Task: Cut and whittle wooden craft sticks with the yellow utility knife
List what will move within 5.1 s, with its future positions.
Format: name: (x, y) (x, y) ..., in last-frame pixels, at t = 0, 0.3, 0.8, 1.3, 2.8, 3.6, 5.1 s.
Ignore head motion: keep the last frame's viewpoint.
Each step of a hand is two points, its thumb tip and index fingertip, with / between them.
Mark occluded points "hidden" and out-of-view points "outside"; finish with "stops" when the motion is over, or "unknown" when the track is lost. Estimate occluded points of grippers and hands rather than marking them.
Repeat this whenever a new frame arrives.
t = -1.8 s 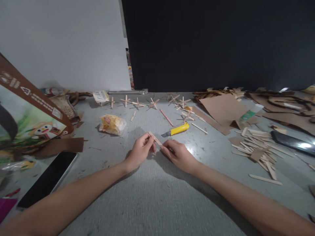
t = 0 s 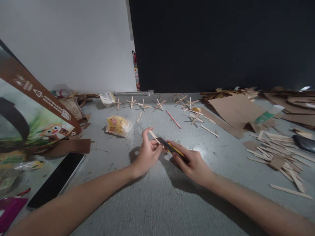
yellow utility knife: (174, 150) (175, 149) (182, 139) (184, 141) (176, 147) (175, 152) (189, 142)
wooden craft stick: (155, 138) (156, 139) (165, 145) (166, 146) (161, 134) (160, 132) (172, 148)
left hand: (165, 143)/(154, 131) (161, 136)/(153, 134) (167, 141)/(161, 143) (168, 141)/(163, 146) (151, 147)/(158, 144) (159, 137)/(159, 143) (173, 150)/(169, 160)
right hand: (173, 155)/(165, 143) (175, 153)/(168, 142) (174, 142)/(181, 151) (171, 145)/(177, 146) (177, 149)/(169, 138) (172, 148)/(165, 139) (175, 141)/(178, 149)

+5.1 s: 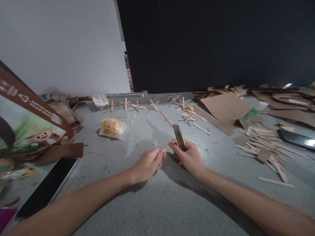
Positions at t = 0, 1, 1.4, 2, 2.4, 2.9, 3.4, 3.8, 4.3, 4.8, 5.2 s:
yellow utility knife: (180, 142) (174, 143) (172, 148) (172, 147) (173, 150) (175, 151) (174, 150) (173, 150) (169, 148) (168, 150) (165, 153)
wooden craft stick: (165, 149) (154, 136) (154, 136) (154, 136) (158, 139) (162, 142) (161, 141) (160, 141) (157, 137) (155, 139) (155, 140)
left hand: (166, 150)/(163, 161) (156, 141)/(159, 150) (155, 140)/(158, 149) (156, 140)/(158, 149) (159, 142)/(160, 153) (161, 147)/(163, 156) (162, 144)/(161, 155) (161, 144)/(156, 154) (157, 139)/(154, 151) (155, 137)/(152, 152) (155, 139)/(152, 154)
right hand: (167, 142)/(172, 149) (172, 146)/(167, 135) (171, 151)/(162, 139) (172, 148)/(165, 141) (172, 149)/(167, 145) (176, 151)/(172, 148) (175, 150)/(172, 148) (174, 151)/(171, 148) (170, 150)/(166, 143) (169, 154)/(165, 145) (169, 159)/(163, 147)

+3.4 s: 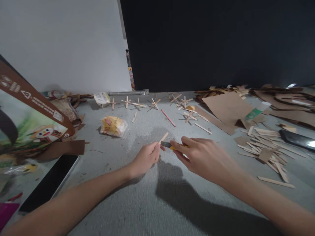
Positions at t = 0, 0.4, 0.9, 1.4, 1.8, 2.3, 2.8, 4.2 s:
yellow utility knife: (175, 149) (174, 148) (170, 146) (168, 148) (166, 151) stops
wooden craft stick: (162, 140) (161, 139) (158, 136) (156, 137) stops
left hand: (163, 142)/(161, 154) (162, 142)/(156, 153) (158, 138)/(155, 149) (156, 135)/(153, 150) (156, 137)/(153, 152) (156, 138)/(153, 153) (155, 136)/(153, 150) (157, 136)/(152, 150)
right hand: (176, 149)/(173, 146) (175, 149)/(171, 146) (171, 149)/(167, 141) (170, 152)/(165, 143) (170, 157)/(163, 145) (173, 164)/(162, 147) (170, 162)/(161, 147) (178, 165)/(161, 147)

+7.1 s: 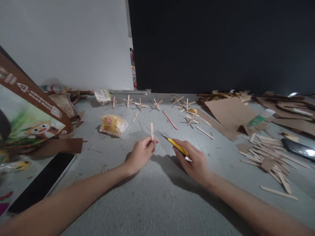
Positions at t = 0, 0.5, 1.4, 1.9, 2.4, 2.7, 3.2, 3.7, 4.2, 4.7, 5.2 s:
yellow utility knife: (177, 146) (174, 146) (174, 147) (172, 149) (172, 148) (172, 147) (172, 148) (172, 147) (173, 145) stops
left hand: (157, 140)/(157, 144) (156, 140)/(157, 146) (154, 142)/(156, 148) (154, 141)/(156, 147) (155, 141)/(155, 148) (154, 139)/(156, 146) (155, 140)/(157, 146) (156, 140)/(151, 148) (155, 139)/(151, 148) (156, 139)/(152, 148) (157, 137)/(153, 146)
right hand: (176, 150)/(172, 143) (176, 151)/(168, 139) (176, 150)/(168, 142) (173, 150)/(166, 142) (173, 151)/(165, 143) stops

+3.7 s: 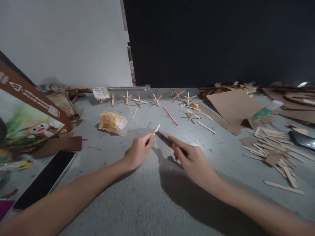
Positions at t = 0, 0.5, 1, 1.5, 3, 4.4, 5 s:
yellow utility knife: (171, 144) (172, 141) (172, 142) (170, 141) (180, 145) (182, 138) (179, 145)
wooden craft stick: (156, 131) (155, 131) (156, 131) (155, 129) (163, 144) stops
left hand: (155, 136)/(150, 145) (154, 136)/(151, 145) (155, 135)/(151, 145) (155, 133)/(153, 142) (163, 146)/(157, 155) (162, 145)/(164, 151) (162, 143)/(155, 151)
right hand: (172, 145)/(164, 138) (174, 142)/(165, 138) (173, 142)/(164, 139) (171, 142)/(164, 137) (166, 145)/(167, 146) (170, 137)/(171, 138) (165, 142)/(172, 150)

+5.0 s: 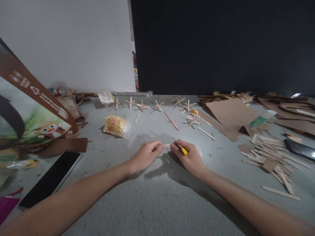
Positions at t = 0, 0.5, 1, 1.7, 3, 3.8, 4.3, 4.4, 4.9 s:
yellow utility knife: (181, 148) (186, 146) (176, 152) (173, 151) (172, 153) (169, 154) (170, 152) stops
wooden craft stick: (166, 146) (164, 140) (149, 134) (156, 134) (156, 134) (156, 135) (155, 135) (157, 135) (157, 136)
left hand: (165, 146)/(158, 154) (165, 142)/(161, 144) (158, 135)/(157, 141) (161, 142)/(155, 128) (157, 144)/(154, 123) (158, 144)/(154, 124) (158, 143)/(153, 125) (159, 144)/(156, 126) (159, 144)/(158, 127)
right hand: (168, 145)/(174, 153) (170, 144)/(173, 154) (168, 155)/(173, 148) (174, 156)/(166, 142) (173, 160)/(165, 143) (172, 163)/(162, 145) (175, 161)/(166, 143) stops

